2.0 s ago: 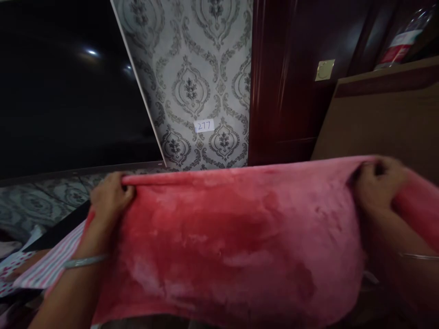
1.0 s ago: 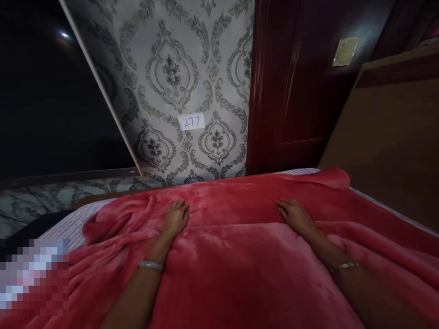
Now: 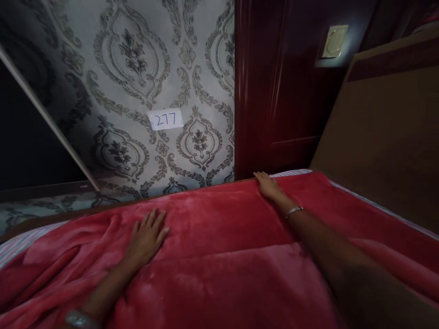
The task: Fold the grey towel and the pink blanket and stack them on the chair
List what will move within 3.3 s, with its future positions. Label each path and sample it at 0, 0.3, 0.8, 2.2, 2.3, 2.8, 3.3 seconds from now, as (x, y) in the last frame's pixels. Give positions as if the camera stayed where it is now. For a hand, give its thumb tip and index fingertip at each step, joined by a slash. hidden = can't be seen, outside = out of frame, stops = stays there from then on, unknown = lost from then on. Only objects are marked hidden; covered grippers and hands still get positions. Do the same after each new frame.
pink fleece blanket: (223, 251) (222, 249) (216, 243) (216, 242) (216, 239) (217, 246) (215, 244)
left hand: (163, 226)/(163, 212) (168, 204)/(169, 195) (153, 206)/(153, 213) (157, 192)/(159, 189) (151, 192)/(154, 192) (157, 209)/(158, 207) (160, 207)/(153, 190)
right hand: (261, 184)/(253, 174) (267, 182)/(261, 176) (270, 180)/(271, 185) (263, 168)/(263, 170) (268, 161)/(267, 160) (264, 171)/(263, 172) (252, 182)/(249, 173)

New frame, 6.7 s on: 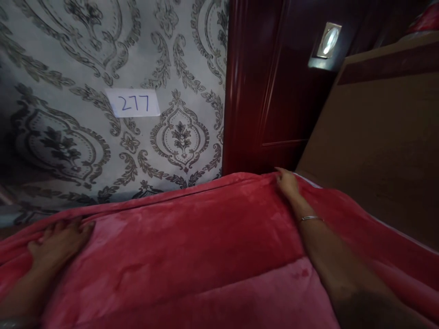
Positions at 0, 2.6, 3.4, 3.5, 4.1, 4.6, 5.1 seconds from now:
pink fleece blanket: (202, 256) (134, 301) (146, 299) (137, 309) (143, 300) (156, 301) (177, 298)
left hand: (89, 222)/(85, 212) outside/(0, 254) (22, 258)/(22, 249) unknown
right hand: (275, 175)/(272, 169) (164, 251)/(163, 240) (163, 250)/(161, 239) (163, 251)/(162, 239) (163, 251)/(163, 239) (163, 249)/(162, 238) (159, 250)/(159, 232)

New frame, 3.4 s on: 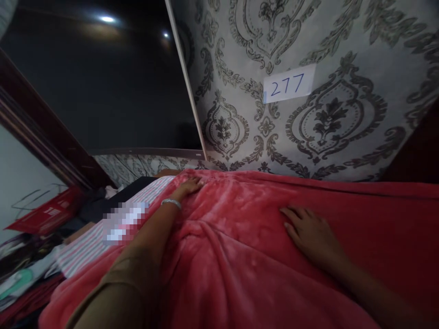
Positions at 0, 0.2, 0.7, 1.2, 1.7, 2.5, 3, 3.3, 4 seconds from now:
pink fleece blanket: (264, 247) (261, 249) (263, 246) (272, 254) (294, 267) (322, 310) outside outside outside
right hand: (287, 221)/(280, 211) (287, 221)/(280, 211) (288, 222)/(281, 212) (288, 220)/(281, 210) (283, 219)/(279, 204) (282, 228)/(268, 223) outside unknown

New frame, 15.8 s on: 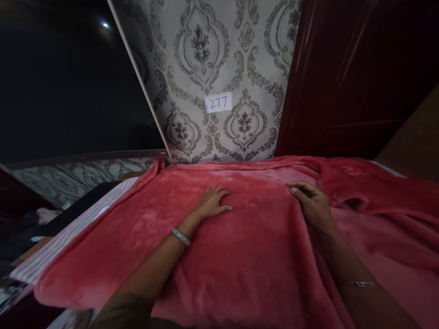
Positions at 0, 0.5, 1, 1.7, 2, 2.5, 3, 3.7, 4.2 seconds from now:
pink fleece blanket: (250, 242) (249, 239) (233, 230) (234, 230) (236, 230) (229, 231) stops
left hand: (233, 208)/(231, 195) (224, 194)/(224, 198) (229, 203)/(228, 202) (191, 207)/(189, 189) (195, 209)/(196, 196) (177, 190)/(170, 200) (194, 208)/(193, 205) (199, 210)/(197, 201) (201, 210)/(201, 200)
right hand: (289, 187)/(287, 186) (283, 193)/(276, 190) (240, 201)/(237, 205) (251, 193)/(249, 196) (249, 194)/(248, 198) (247, 196)/(246, 201) (249, 194)/(249, 200) (252, 192)/(250, 196) (251, 193)/(250, 195)

